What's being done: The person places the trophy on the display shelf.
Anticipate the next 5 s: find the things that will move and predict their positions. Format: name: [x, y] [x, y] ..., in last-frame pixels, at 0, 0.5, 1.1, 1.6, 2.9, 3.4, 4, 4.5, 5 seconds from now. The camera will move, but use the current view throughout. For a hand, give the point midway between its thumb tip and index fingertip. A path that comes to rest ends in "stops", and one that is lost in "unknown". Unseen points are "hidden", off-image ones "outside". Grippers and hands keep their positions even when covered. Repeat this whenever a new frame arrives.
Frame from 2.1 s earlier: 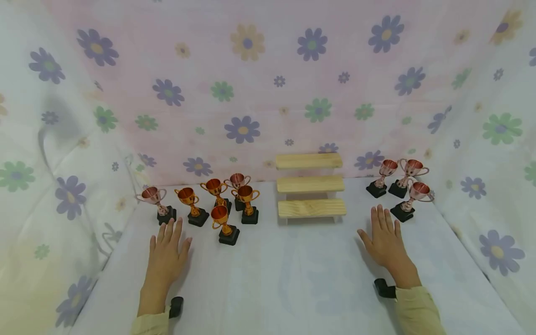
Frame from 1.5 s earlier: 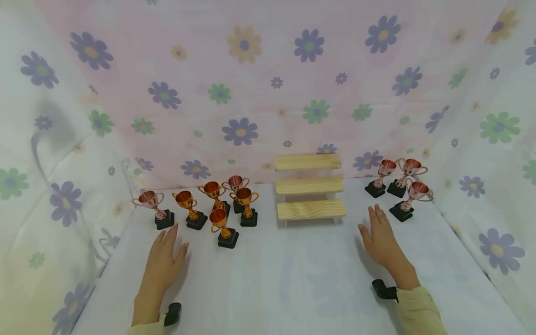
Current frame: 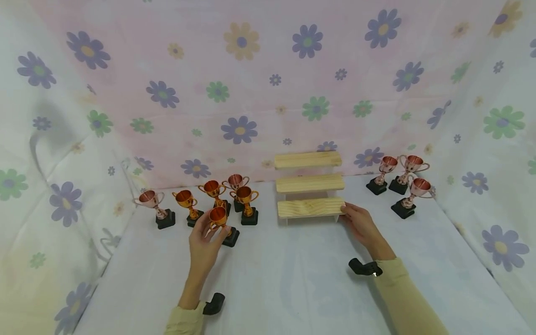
gold trophy with black base: [223, 226] [225, 226] [230, 226] [248, 222] [270, 212] [279, 202] [285, 178] [294, 160] [306, 146]
left hand: [215, 218] [217, 217] [221, 215] [239, 211] [264, 199] [273, 189] [277, 165] [288, 147] [299, 133]

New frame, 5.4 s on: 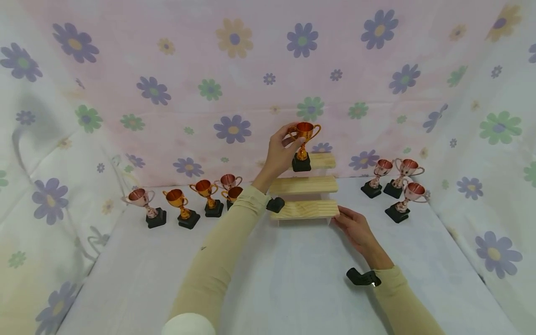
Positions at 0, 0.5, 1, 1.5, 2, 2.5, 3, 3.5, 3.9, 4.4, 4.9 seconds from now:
gold trophy with black base: [303, 145] [312, 143] [325, 143] [327, 142] stops
left hand: [297, 131] [306, 129] [321, 128] [322, 128] [325, 127] [317, 136] [294, 182] [248, 229] [230, 229] [222, 211] [226, 201]

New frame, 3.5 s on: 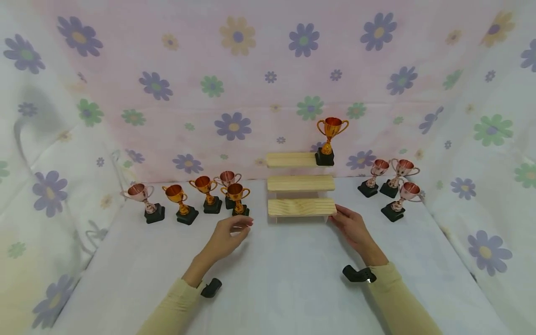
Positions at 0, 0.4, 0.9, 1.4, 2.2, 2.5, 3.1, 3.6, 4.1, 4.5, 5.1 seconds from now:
gold trophy with black base: [238, 202] [238, 202] [238, 202] [238, 202] [240, 202] [241, 204] [240, 207] [244, 207] [254, 200] [267, 188] [292, 154]
left hand: [247, 225] [229, 226] [221, 208] [225, 197] [232, 193] [234, 194] [234, 198] [238, 198] [249, 190] [262, 178] [289, 143]

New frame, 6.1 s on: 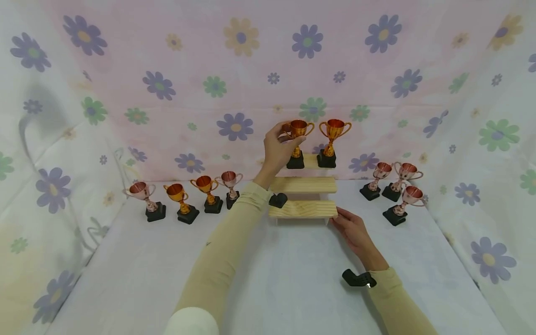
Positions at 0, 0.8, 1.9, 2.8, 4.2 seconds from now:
left hand: [295, 130] [304, 129] [254, 192] [144, 224] [133, 189]

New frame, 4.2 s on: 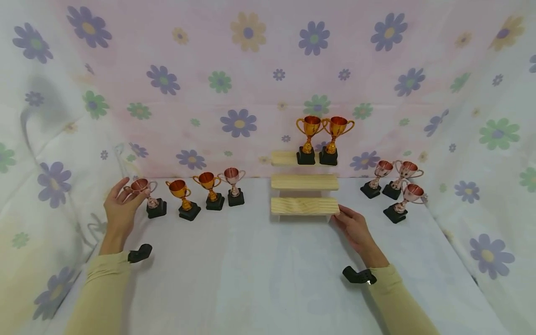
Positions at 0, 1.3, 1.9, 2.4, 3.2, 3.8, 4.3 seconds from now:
rose-pink trophy with black base: [148, 198] [133, 203] [166, 199] [220, 193] [268, 149] [279, 139] [282, 138]
left hand: [135, 185] [120, 189] [154, 186] [211, 182] [264, 134] [277, 124] [281, 123]

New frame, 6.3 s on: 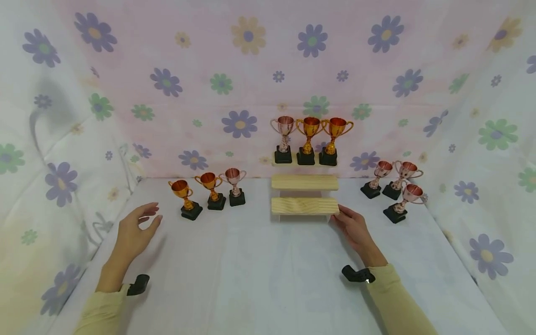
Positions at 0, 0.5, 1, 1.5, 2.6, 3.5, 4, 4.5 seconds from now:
gold trophy with black base: [186, 200] [186, 200] [187, 199] [189, 204] [274, 202] [306, 167] [320, 166] [332, 166]
left hand: [156, 210] [164, 190] [176, 188] [181, 198] [271, 192] [303, 154] [318, 152] [330, 151]

